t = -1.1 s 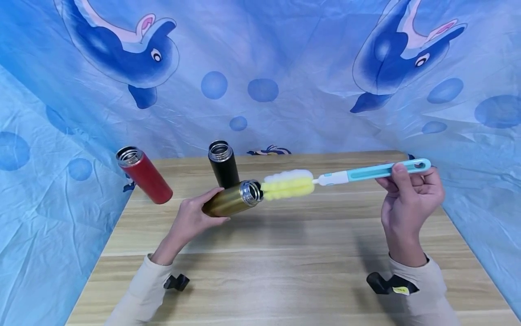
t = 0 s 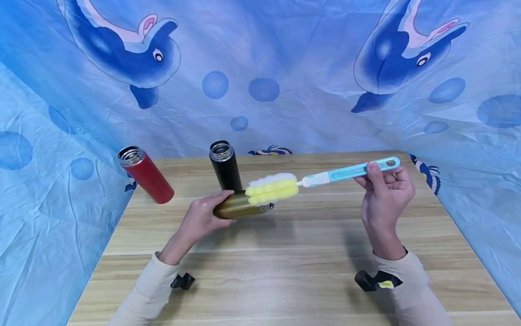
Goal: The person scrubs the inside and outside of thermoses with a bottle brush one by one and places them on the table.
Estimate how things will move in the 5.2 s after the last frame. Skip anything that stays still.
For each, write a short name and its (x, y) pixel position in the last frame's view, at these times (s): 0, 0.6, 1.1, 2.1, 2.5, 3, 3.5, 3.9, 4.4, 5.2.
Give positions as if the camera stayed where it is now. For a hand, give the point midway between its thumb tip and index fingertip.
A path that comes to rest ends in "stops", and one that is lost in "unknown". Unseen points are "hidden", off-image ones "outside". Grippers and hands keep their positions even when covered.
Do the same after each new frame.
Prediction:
gold thermos: (241, 206) (241, 205) (241, 204) (239, 201) (239, 200) (238, 201) (239, 203) (239, 209) (241, 212) (252, 218)
bottle brush with yellow sponge and blue handle: (322, 178) (321, 174) (323, 174) (325, 184) (328, 189) (330, 192) (327, 186) (332, 186) (339, 178) (324, 171)
left hand: (229, 208) (228, 209) (228, 208) (226, 206) (226, 205) (226, 205) (231, 208) (235, 210) (237, 212) (243, 216)
right hand: (373, 163) (371, 164) (370, 167) (372, 174) (374, 177) (377, 176) (378, 174) (385, 175) (392, 170) (375, 166)

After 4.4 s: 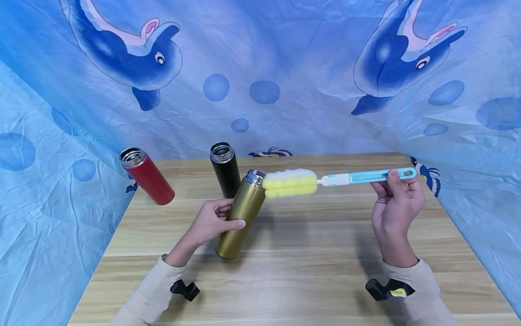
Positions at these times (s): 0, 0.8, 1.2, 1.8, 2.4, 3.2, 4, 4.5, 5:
gold thermos: (242, 214) (252, 219) (253, 218) (254, 215) (256, 208) (257, 199) (258, 208) (260, 213) (262, 213)
bottle brush with yellow sponge and blue handle: (339, 180) (324, 173) (318, 177) (312, 187) (312, 198) (314, 219) (318, 199) (319, 191) (317, 183)
left hand: (237, 213) (244, 217) (244, 215) (244, 213) (246, 208) (251, 201) (251, 205) (253, 209) (254, 210)
right hand: (392, 172) (374, 168) (369, 169) (359, 176) (355, 185) (356, 199) (358, 186) (360, 180) (360, 174)

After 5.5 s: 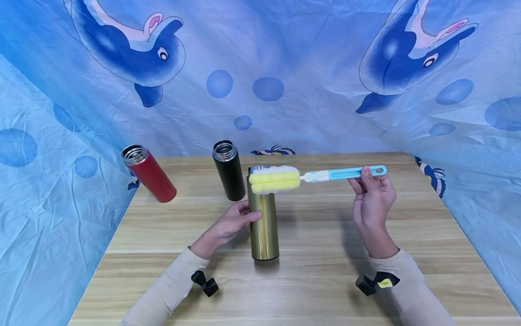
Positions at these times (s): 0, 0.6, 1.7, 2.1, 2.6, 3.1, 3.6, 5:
gold thermos: (264, 214) (264, 212) (265, 211) (266, 209) (266, 206) (266, 204) (266, 199) (267, 207)
bottle brush with yellow sponge and blue handle: (319, 176) (319, 172) (320, 175) (322, 176) (321, 186) (321, 194) (321, 206) (332, 191)
left hand: (257, 212) (259, 208) (256, 211) (257, 208) (258, 205) (256, 203) (253, 200) (258, 205)
right hand: (364, 169) (366, 166) (365, 171) (368, 171) (366, 178) (365, 186) (364, 194) (381, 181)

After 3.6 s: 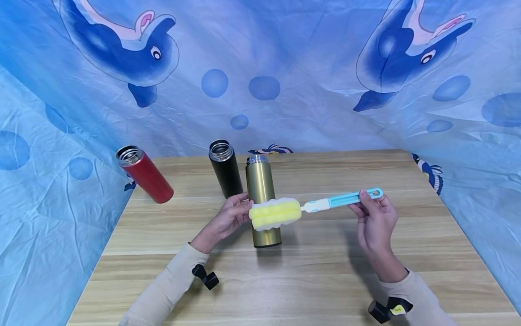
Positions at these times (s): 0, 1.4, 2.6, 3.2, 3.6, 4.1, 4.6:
gold thermos: (263, 199) (265, 208) (267, 215) stops
bottle brush with yellow sponge and blue handle: (318, 206) (330, 190) (327, 176) (327, 170) (326, 173) (328, 172) (328, 179)
left hand: (250, 200) (255, 205) (261, 211) (263, 210) (264, 214) (261, 212) (260, 216)
right hand: (361, 193) (378, 181) (375, 163) (377, 161) (376, 164) (377, 164) (377, 170)

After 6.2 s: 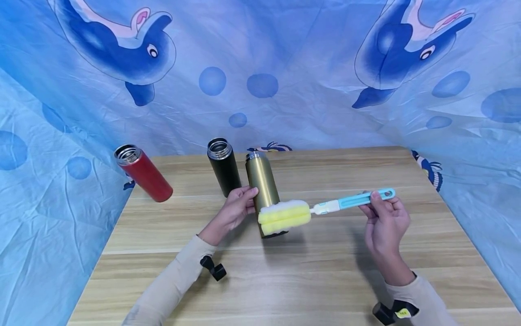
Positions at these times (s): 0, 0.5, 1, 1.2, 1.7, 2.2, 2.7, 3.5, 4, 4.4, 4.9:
gold thermos: (265, 193) (265, 190) (266, 190) (266, 190) (267, 190) (265, 191) (261, 193) (230, 195) (202, 185) (188, 174) (183, 171)
bottle brush with yellow sponge and blue handle: (328, 206) (330, 215) (330, 222) (330, 222) (331, 222) (337, 222) (346, 220) (344, 206) stops
left hand: (256, 191) (254, 188) (254, 187) (254, 187) (254, 187) (254, 188) (250, 189) (218, 194) (193, 187) (179, 176) (173, 171)
right hand: (374, 194) (376, 199) (374, 204) (374, 206) (375, 207) (380, 206) (389, 201) (389, 188) (388, 184) (387, 186) (389, 189)

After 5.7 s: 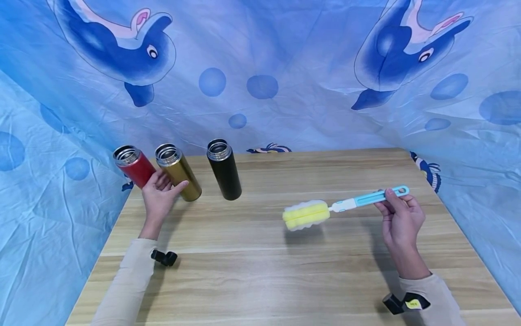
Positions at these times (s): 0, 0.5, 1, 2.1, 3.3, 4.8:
bottle brush with yellow sponge and blue handle: (345, 205) (345, 206) (348, 207) (345, 199) (349, 184) (347, 159)
black thermos: (225, 169) (225, 169) (225, 169) (224, 169) (222, 171) (240, 197)
left hand: (169, 173) (167, 174) (164, 183) (219, 170) (218, 171) (236, 202)
right hand: (388, 191) (388, 192) (390, 192) (389, 186) (390, 174) (400, 140)

